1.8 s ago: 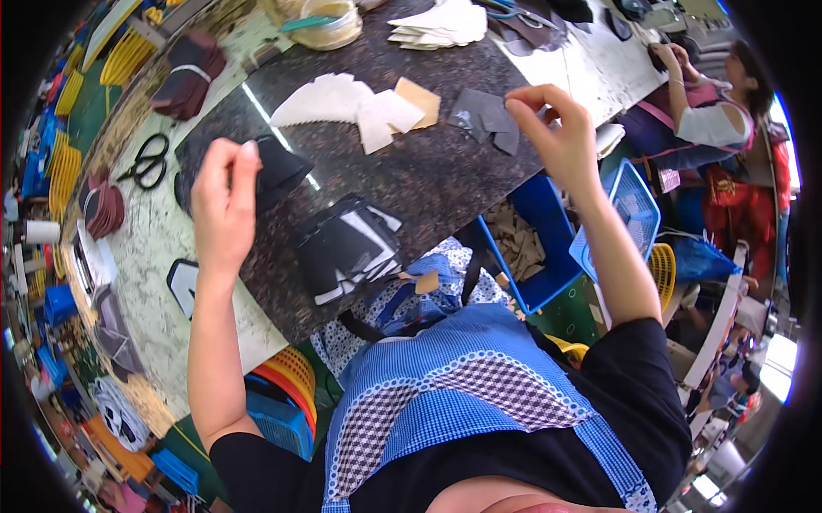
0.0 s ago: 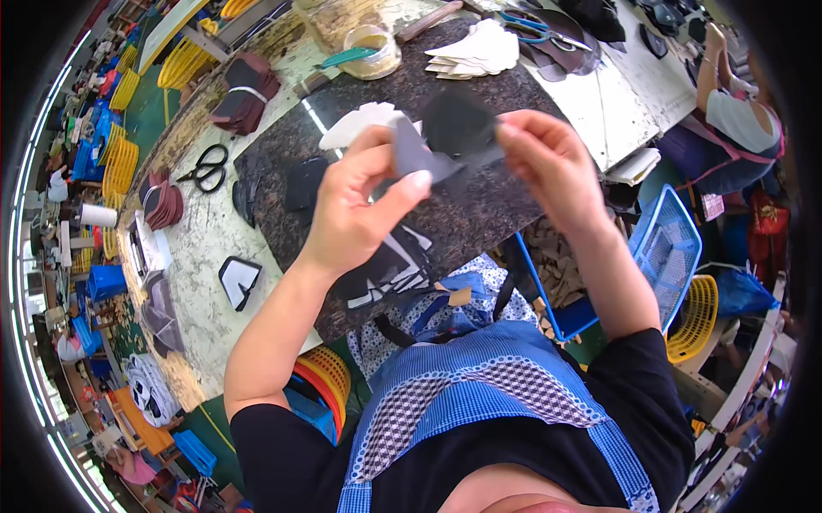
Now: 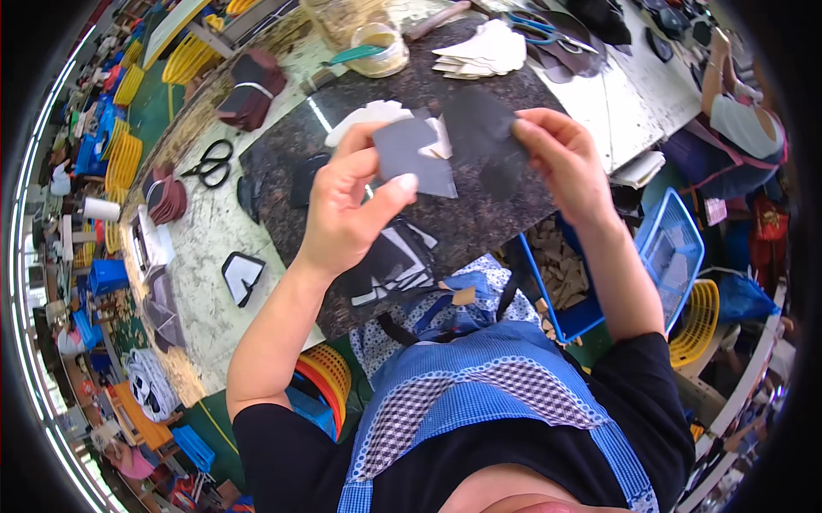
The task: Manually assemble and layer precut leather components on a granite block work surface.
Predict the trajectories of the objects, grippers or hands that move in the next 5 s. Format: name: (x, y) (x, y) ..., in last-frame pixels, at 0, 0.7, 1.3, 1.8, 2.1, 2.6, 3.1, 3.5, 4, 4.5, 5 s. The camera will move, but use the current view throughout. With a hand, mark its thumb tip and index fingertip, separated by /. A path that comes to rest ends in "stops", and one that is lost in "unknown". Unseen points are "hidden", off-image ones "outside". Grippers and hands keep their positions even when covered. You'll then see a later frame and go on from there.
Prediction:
gray notched leather piece: (414, 156) (384, 324) (368, 260) (364, 259) (364, 259) (364, 259) (364, 259) (364, 259) (364, 259) hidden hidden
gray notched leather piece: (483, 131) (462, 143) stops
white notched adhesive piece: (427, 141) (427, 141) (427, 141) (427, 146) (410, 137) (391, 156) (418, 303) (446, 363) (379, 344) (385, 256) (390, 257)
left hand: (409, 182)/(423, 169) (392, 348)/(377, 317) (368, 261)/(362, 281) (321, 225)/(319, 221) (400, 159)/(382, 129) (366, 167)/(357, 159) (408, 290)/(400, 277) (436, 359)/(433, 317) (347, 341)/(343, 344) (366, 267)/(357, 247) (364, 267)/(315, 247)
right hand: (514, 130)/(506, 129) (425, 325)/(433, 322) (404, 253)/(428, 264) (441, 149)/(442, 119) (417, 138)/(417, 120) (434, 121)/(432, 108) (425, 279)/(419, 278) (452, 348)/(452, 354) (537, 283)/(554, 278) (389, 257)/(425, 274) (392, 222)/(432, 213)

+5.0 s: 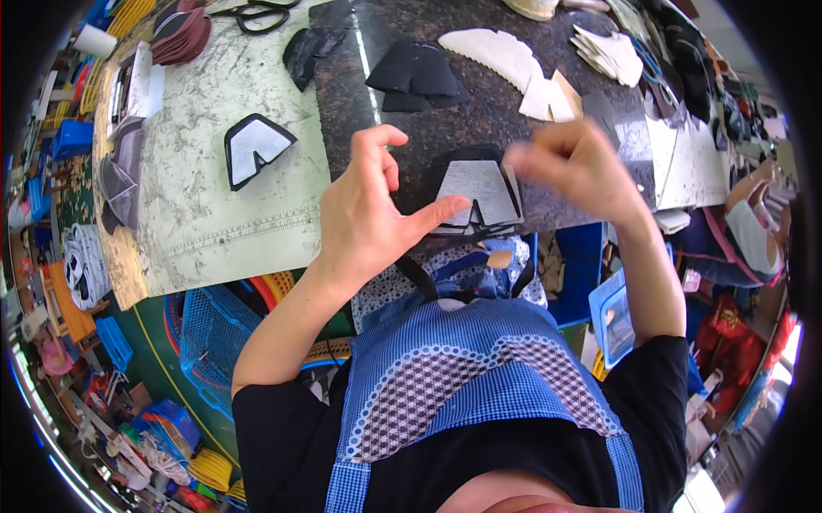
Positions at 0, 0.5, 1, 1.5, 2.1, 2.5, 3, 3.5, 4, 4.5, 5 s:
gray notched leather piece: (598, 110) (598, 110) (598, 110) (626, 113) (648, 148) (573, 87) (491, 279) (473, 186) (490, 188) stops
gray notched leather piece: hidden hidden (618, 152) (618, 158) (617, 166) (606, 128) (613, 147) stops
white notched adhesive piece: (545, 99) (545, 99) (545, 99) (545, 99) (545, 99) (545, 99) (545, 99) (545, 99) (543, 99) (581, 98) (599, 136)
black notched leather piece: (412, 68) (439, 16) (473, 190) (473, 190) (473, 190) (473, 190) (473, 190) hidden hidden hidden hidden
left hand: (452, 191)/(396, 141) (431, 124)/(424, 95) (425, 62)/(414, 49) (603, 111)/(628, 71) (598, 128)/(621, 122) (489, 60)/(494, 53) (453, 292)/(446, 288) (442, 192)/(415, 203) (505, 96)/(501, 69) (513, 96)/(521, 63) (583, 129)/(577, 123)
right hand: (505, 156)/(546, 168) (478, 27)/(477, 27) (608, 146)/(619, 122) (616, 116)/(628, 101) (634, 136)/(622, 144) (623, 138)/(632, 123) (513, 276)/(519, 289) (500, 186)/(528, 204) (544, 118)/(558, 96) (593, 102)/(593, 102) (616, 137)/(601, 122)

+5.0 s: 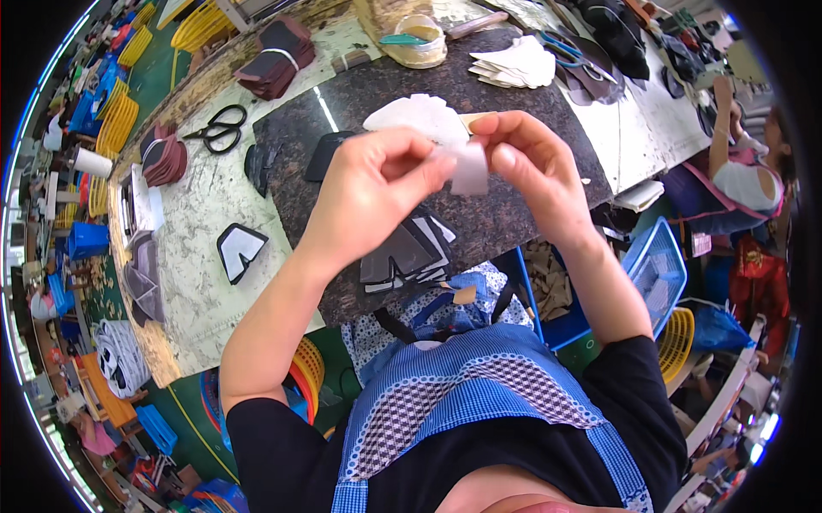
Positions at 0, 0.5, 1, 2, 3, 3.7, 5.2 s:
gray notched leather piece: (524, 156) (524, 156) (524, 156) (524, 156) (524, 156) (525, 155) (395, 240)
white notched adhesive piece: (462, 165) (465, 339) (483, 306) (386, 251) hidden hidden hidden
black notched leather piece: (326, 155) (326, 155) (326, 155) (326, 155) (384, 252) (400, 248) hidden
left hand: (447, 167)/(447, 162) (462, 317)/(457, 257) (452, 332)/(465, 338) (377, 256)/(369, 231) (319, 208)/(321, 208) (341, 207)/(348, 223) (330, 253)/(312, 254)
right hand: (478, 158)/(470, 149) (480, 313)/(483, 321) (503, 260)/(495, 272) (408, 249)/(437, 266) (443, 276)/(420, 253) (529, 151)/(538, 128) (466, 165)/(490, 162)

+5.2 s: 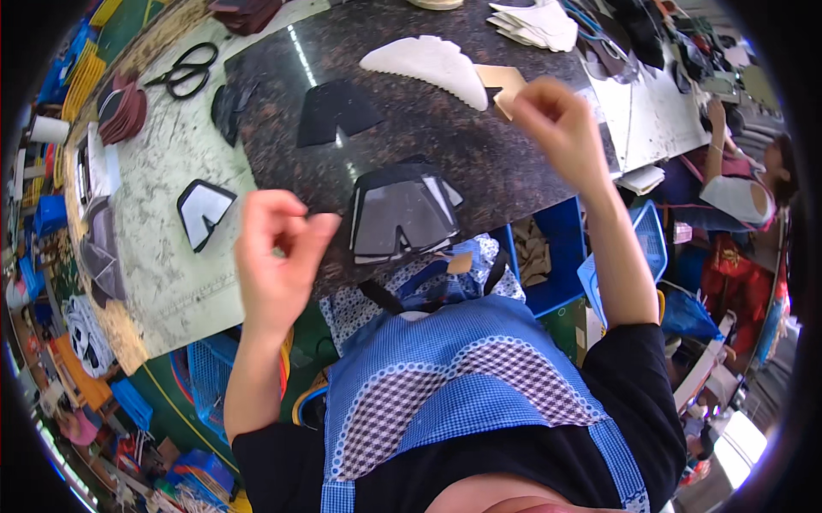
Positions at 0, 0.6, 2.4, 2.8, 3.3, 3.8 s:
white notched adhesive piece: (503, 85) (474, 239) (422, 360) (415, 227) (410, 206) hidden
stack of layered leather pieces: (403, 213) (403, 213) (403, 213) (403, 213) (403, 213) (395, 242)
left hand: (326, 208)/(303, 210) (473, 261)/(440, 167) (392, 370)/(371, 370) (395, 242)/(369, 206) (385, 215)/(361, 172) (208, 200)/(175, 180)
right hand: (497, 122)/(520, 123) (497, 252)/(506, 217) (568, 270)/(579, 262) (439, 242)/(469, 265) (433, 213)/(473, 194) (426, 262)/(412, 191)

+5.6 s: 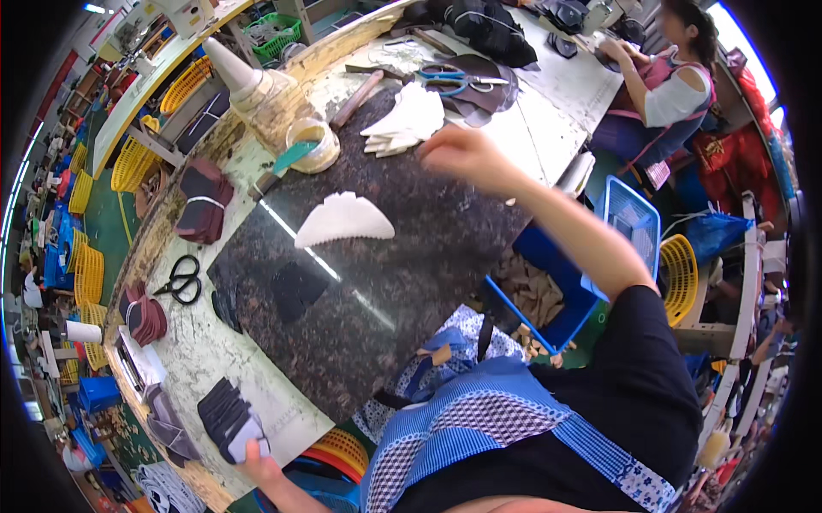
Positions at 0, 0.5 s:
stack of layered leather pieces: (232, 421) (318, 332)
left hand: (253, 437)/(215, 410) (297, 342)/(283, 310)
right hand: (428, 166)/(425, 158) (486, 92)/(490, 90)

